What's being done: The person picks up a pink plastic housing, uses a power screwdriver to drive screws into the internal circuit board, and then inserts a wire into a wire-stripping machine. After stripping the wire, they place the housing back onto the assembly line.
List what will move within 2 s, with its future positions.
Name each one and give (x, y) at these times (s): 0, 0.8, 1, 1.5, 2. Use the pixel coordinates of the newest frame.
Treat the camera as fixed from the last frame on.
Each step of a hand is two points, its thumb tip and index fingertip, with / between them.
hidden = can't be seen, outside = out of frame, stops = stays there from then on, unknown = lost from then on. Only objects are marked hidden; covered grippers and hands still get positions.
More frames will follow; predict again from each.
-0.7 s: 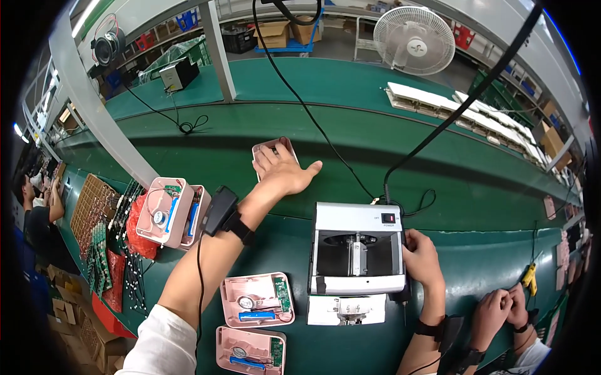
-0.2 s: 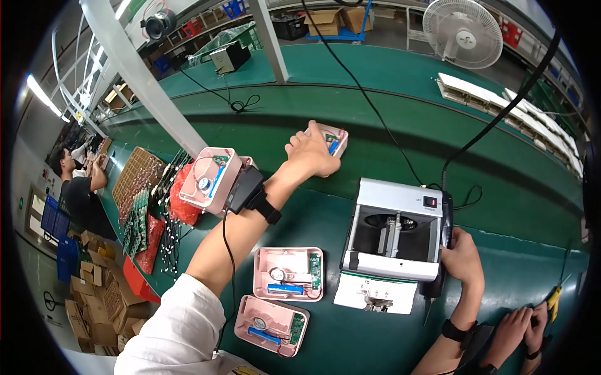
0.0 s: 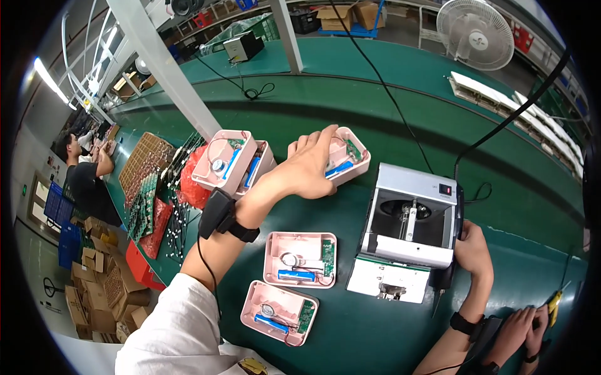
pink plastic housing with circuit board and blue battery: (338, 157) (291, 209) (299, 209) stops
left hand: (329, 184)/(329, 127) (344, 183)/(346, 178) (342, 178)/(344, 176) (396, 188)/(398, 181) (384, 214)/(397, 203)

